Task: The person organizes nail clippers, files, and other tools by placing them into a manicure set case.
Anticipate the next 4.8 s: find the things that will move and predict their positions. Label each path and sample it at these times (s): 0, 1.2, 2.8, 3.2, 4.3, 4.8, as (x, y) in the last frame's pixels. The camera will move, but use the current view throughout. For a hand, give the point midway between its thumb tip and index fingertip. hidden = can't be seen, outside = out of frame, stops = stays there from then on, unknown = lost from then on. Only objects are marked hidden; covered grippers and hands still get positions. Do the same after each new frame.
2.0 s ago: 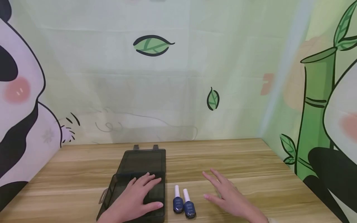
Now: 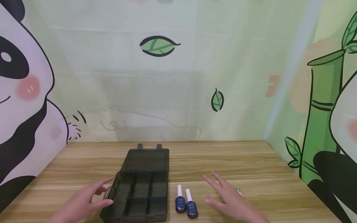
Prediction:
left hand: (117, 183) (115, 192) stops
right hand: (201, 181) (201, 183) (219, 186) (226, 184) (233, 185) (232, 188)

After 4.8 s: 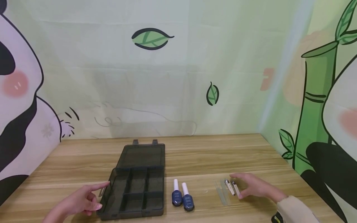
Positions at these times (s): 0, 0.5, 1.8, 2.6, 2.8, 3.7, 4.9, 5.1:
silver nail clipper: (236, 188) (236, 188) (239, 190) (225, 180) (219, 177) (199, 174) (169, 171) (162, 173)
right hand: (227, 181) (227, 182) (229, 179) (219, 169) (214, 168) (196, 166) (170, 162) (164, 163)

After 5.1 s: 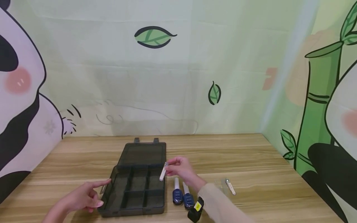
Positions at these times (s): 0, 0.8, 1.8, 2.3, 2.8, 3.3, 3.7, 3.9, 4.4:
silver nail clipper: (163, 172) (152, 181) (149, 188) stops
right hand: (165, 161) (154, 169) (152, 175) (153, 174) (160, 173) (169, 169) (177, 168) (181, 167) (193, 167)

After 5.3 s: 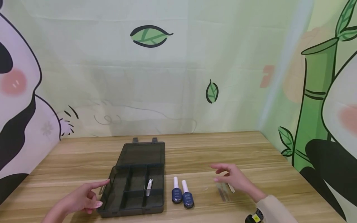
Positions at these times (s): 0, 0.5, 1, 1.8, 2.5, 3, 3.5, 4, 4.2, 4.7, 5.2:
silver nail clipper: (231, 187) (231, 187) (231, 187) (228, 183) (231, 185) (229, 182) (219, 174) (209, 171) (205, 171) (193, 171) (183, 170)
right hand: (208, 167) (215, 171) (220, 175) (220, 177) (221, 175) (220, 171) (214, 164) (206, 161) (202, 161) (191, 162) (182, 161)

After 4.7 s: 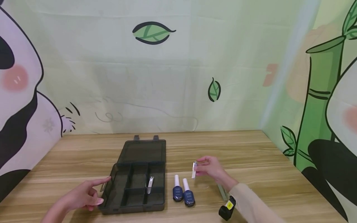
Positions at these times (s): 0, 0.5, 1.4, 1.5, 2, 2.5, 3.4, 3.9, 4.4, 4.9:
silver nail clipper: (194, 170) (184, 168) (167, 165) (164, 166) (158, 173) (154, 177) (153, 183) stops
right hand: (192, 160) (183, 159) (168, 155) (166, 156) (159, 160) (155, 165) (155, 171) (157, 170) (162, 168) (169, 167)

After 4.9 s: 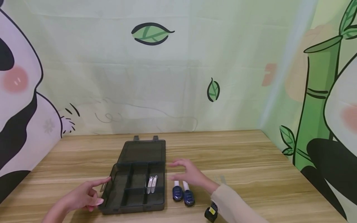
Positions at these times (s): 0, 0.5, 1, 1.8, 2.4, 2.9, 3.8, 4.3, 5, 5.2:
clear glass nail file: (224, 180) (224, 180) (224, 180) (224, 180) (224, 180) (224, 180) (224, 180) (228, 186) (230, 185) (229, 183)
right hand: (168, 167) (175, 168) (185, 168) (203, 173) (215, 177) (219, 179) (218, 179) (218, 180) (220, 171) (220, 169)

